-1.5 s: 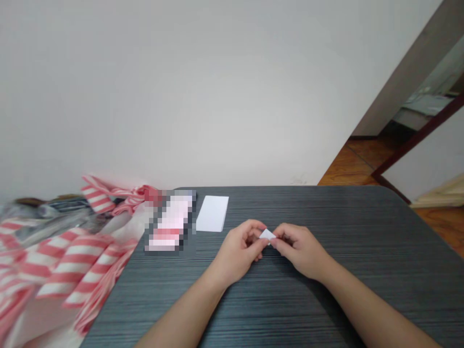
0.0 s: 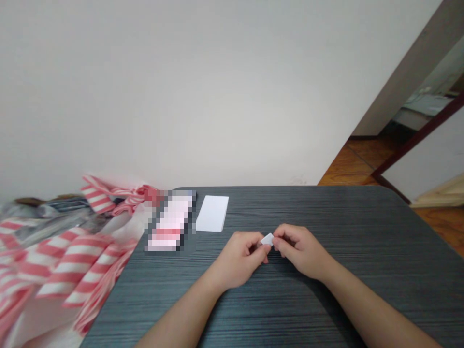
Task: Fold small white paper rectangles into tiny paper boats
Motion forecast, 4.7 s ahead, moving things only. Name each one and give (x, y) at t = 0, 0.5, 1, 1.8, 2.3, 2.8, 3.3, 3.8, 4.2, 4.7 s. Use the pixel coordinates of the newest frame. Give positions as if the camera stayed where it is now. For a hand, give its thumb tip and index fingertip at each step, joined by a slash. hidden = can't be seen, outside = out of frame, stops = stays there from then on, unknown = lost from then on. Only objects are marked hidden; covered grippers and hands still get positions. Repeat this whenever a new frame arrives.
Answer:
small folded white paper boat: (268, 240) (270, 246) (270, 246) (270, 245) (270, 249) (269, 242) (270, 233) (270, 233) (268, 232) (266, 234)
left hand: (270, 245)/(268, 263) (271, 241)/(272, 255) (272, 241)/(272, 254) (272, 241)/(271, 257) (271, 242)/(270, 258) (266, 234)/(270, 244) (261, 227)/(261, 232) (261, 231)/(263, 235) (259, 226)/(258, 230) (271, 240)/(270, 239)
right hand: (274, 240)/(276, 249) (272, 243)/(274, 255) (273, 242)/(275, 255) (273, 243)/(278, 257) (272, 242)/(275, 252) (275, 237)/(278, 247) (281, 231)/(280, 237) (278, 239)/(276, 234) (281, 233)/(278, 235) (279, 236)/(278, 241)

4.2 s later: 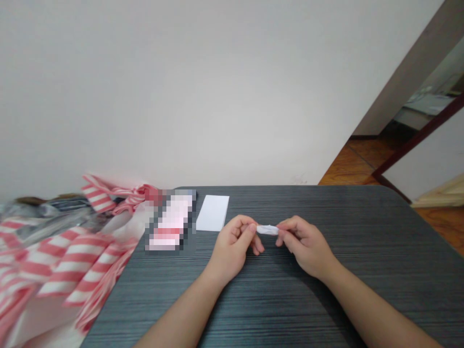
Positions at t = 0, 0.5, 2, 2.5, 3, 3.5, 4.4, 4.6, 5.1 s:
small folded white paper boat: (268, 230) (265, 233) (268, 237) stops
left hand: (258, 224)/(258, 228) (270, 238)/(270, 238) (270, 241)/(269, 252) (269, 241)/(268, 252) (268, 240)/(266, 255) (269, 239)/(267, 251) (264, 234)/(263, 252) (262, 232)/(262, 250) (269, 239)/(267, 254)
right hand: (280, 232)/(278, 233) (278, 234)/(277, 240) (272, 241)/(275, 250) (272, 241)/(275, 251) (270, 243)/(275, 254) (273, 239)/(277, 252) (273, 240)/(277, 251) (274, 237)/(276, 246) (273, 240)/(276, 251)

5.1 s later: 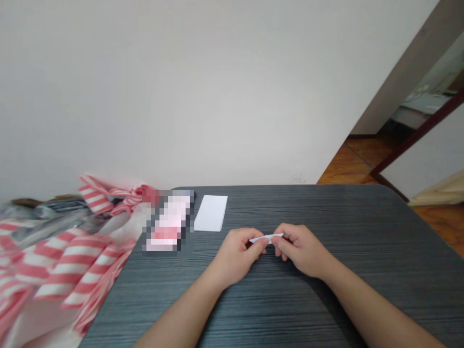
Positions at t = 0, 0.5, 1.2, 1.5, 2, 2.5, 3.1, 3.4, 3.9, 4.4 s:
left hand: (269, 240)/(267, 254) (268, 239)/(266, 251) (267, 238)/(266, 252) (267, 237)/(267, 248) (261, 230)/(260, 248) (262, 230)/(261, 244) (269, 239)/(274, 234) (272, 246)/(271, 256) (271, 243)/(274, 256) (268, 241)/(270, 253)

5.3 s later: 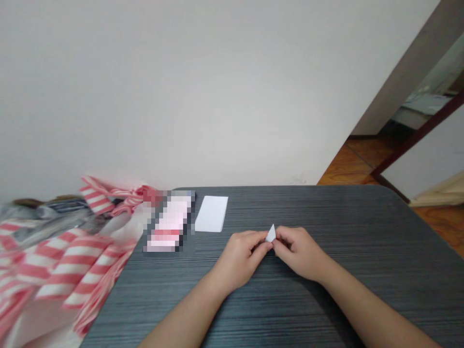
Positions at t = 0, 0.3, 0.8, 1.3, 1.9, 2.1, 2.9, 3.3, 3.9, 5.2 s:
left hand: (272, 244)/(278, 246) (271, 243)/(277, 248) (272, 245)/(275, 251) (272, 245)/(274, 252) (271, 242)/(274, 241) (268, 240)/(270, 233) (266, 239)/(267, 244) (265, 239)/(269, 241) (265, 241)/(270, 247) (268, 244)/(271, 253)
right hand: (274, 242)/(279, 252) (276, 243)/(281, 251) (276, 243)/(281, 251) (275, 243)/(279, 251) (275, 239)/(274, 247) (276, 236)/(277, 246) (275, 234)/(273, 243) stops

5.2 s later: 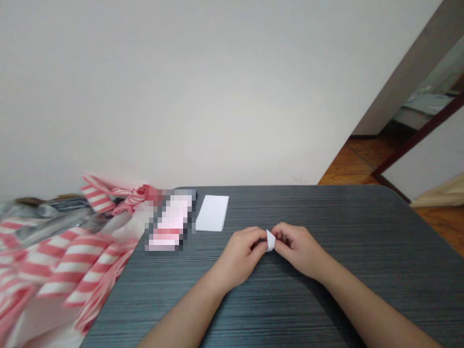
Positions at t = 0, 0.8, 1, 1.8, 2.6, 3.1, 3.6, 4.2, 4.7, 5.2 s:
small folded white paper boat: (270, 241) (270, 241) (270, 241) (268, 238) (272, 230) (269, 233) (267, 235) (266, 233) (285, 209) (356, 191)
left hand: (268, 243)/(272, 252) (266, 245)/(270, 253) (266, 245)/(271, 253) (265, 242)/(268, 248) (268, 237)/(267, 236) (263, 232)/(267, 233) (260, 230)/(263, 235) (261, 228)/(263, 233) (270, 222)/(268, 218) (290, 236)/(284, 232)
right hand: (273, 242)/(272, 245) (274, 244)/(272, 245) (273, 243)/(273, 245) (277, 235)/(272, 237) (282, 228)/(281, 227) (278, 233)/(275, 235) (276, 237)/(271, 240) (279, 236)/(276, 240) (301, 216)/(297, 220) (368, 197)/(361, 198)

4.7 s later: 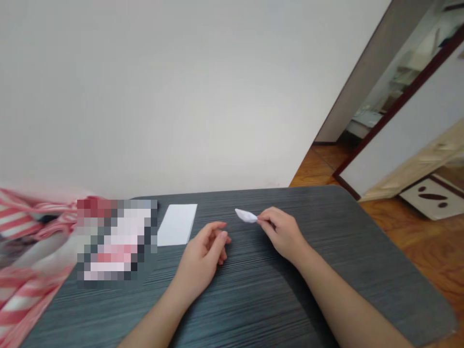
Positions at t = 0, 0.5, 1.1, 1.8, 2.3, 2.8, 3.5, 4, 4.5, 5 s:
small folded white paper boat: (246, 216) (312, 193) (308, 195) (299, 198) stops
white paper rectangle: (177, 224) (177, 224) (177, 224) (177, 224) (178, 216) (179, 218) (186, 215) (231, 230) (237, 236) (240, 246)
left hand: (227, 232)/(228, 227) (247, 244)/(245, 240) (240, 243)/(240, 241) (227, 245)/(232, 240) (175, 231)/(172, 222) (176, 232)/(172, 238) (156, 223)/(163, 221) (210, 233)/(206, 234) (217, 237)/(222, 232) (218, 239)/(221, 236)
right hand: (260, 221)/(256, 226) (320, 198)/(316, 200) (313, 201)/(313, 201) (260, 226)/(254, 212) (250, 232)/(246, 219) (250, 233)/(245, 219) (250, 232)/(245, 220) (242, 238)/(236, 233) (238, 238)/(236, 238) (244, 238)/(234, 242)

